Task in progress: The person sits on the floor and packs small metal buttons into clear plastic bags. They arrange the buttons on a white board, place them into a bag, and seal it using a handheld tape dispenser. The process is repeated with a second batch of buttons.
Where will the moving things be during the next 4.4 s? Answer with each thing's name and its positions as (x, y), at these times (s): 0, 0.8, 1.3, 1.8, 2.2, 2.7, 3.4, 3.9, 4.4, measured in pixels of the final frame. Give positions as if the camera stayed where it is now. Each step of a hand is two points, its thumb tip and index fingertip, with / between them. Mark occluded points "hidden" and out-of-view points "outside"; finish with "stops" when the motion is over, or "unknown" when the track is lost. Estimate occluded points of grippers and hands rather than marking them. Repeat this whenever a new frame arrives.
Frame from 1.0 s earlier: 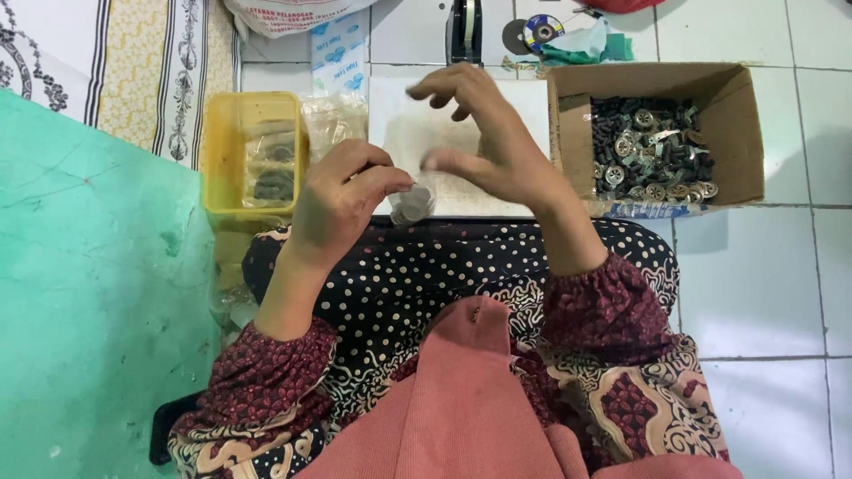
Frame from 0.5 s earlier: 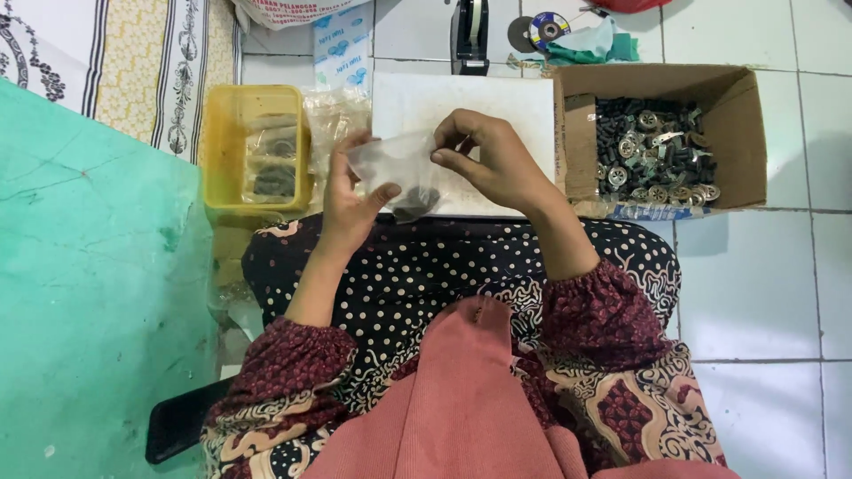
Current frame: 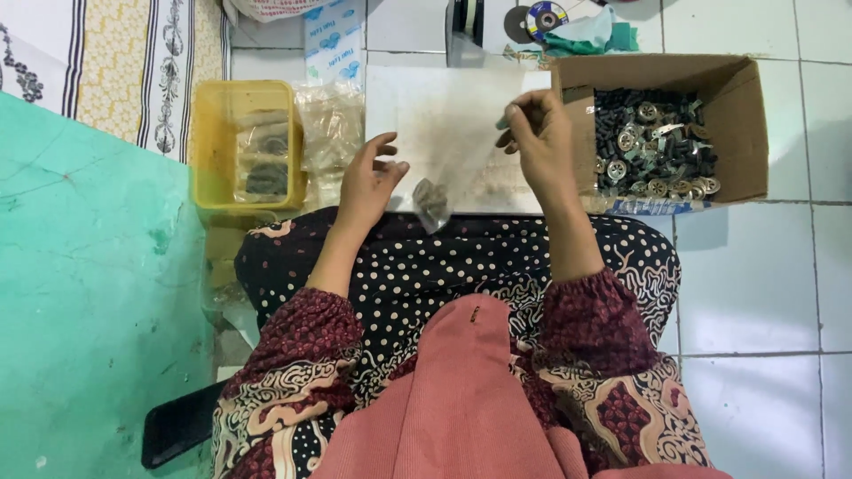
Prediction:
clear plastic bag of metal buttons: (455, 160) (470, 158) (467, 139) (464, 138) (462, 138) (460, 157) (463, 160) (462, 164) (460, 166)
left hand: (405, 161)/(391, 132) (460, 226)/(466, 183) (472, 195)/(475, 156) (466, 165)/(472, 130) (444, 122)/(450, 94) (426, 117)/(441, 90) (454, 134)/(450, 125) (455, 133)/(447, 109) (427, 133)/(437, 133)
right hand: (510, 109)/(515, 105) (501, 118)/(509, 101) (472, 152)/(457, 116) (468, 72)/(483, 44) (482, 67)/(482, 65) (477, 141)/(476, 136) (487, 128)/(487, 116) (480, 129)/(484, 119) (484, 136)/(479, 133)

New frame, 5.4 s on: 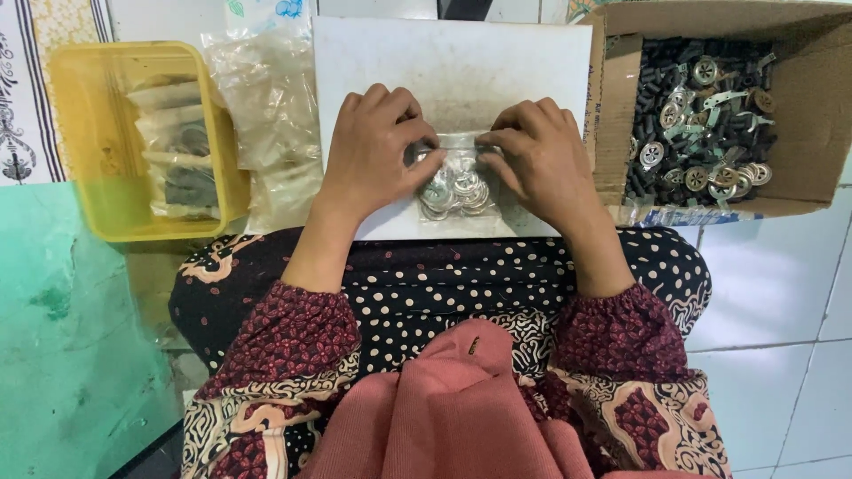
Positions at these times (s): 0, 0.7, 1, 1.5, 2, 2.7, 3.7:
left hand: (445, 148)/(430, 144) (436, 145)/(436, 135) (421, 147)/(433, 143) (433, 161)/(439, 159) (434, 166)/(441, 158) stops
right hand: (477, 158)/(482, 136) (490, 143)/(487, 133) (489, 141)/(489, 145) (495, 158)/(488, 165) outside outside (503, 93)/(497, 85)

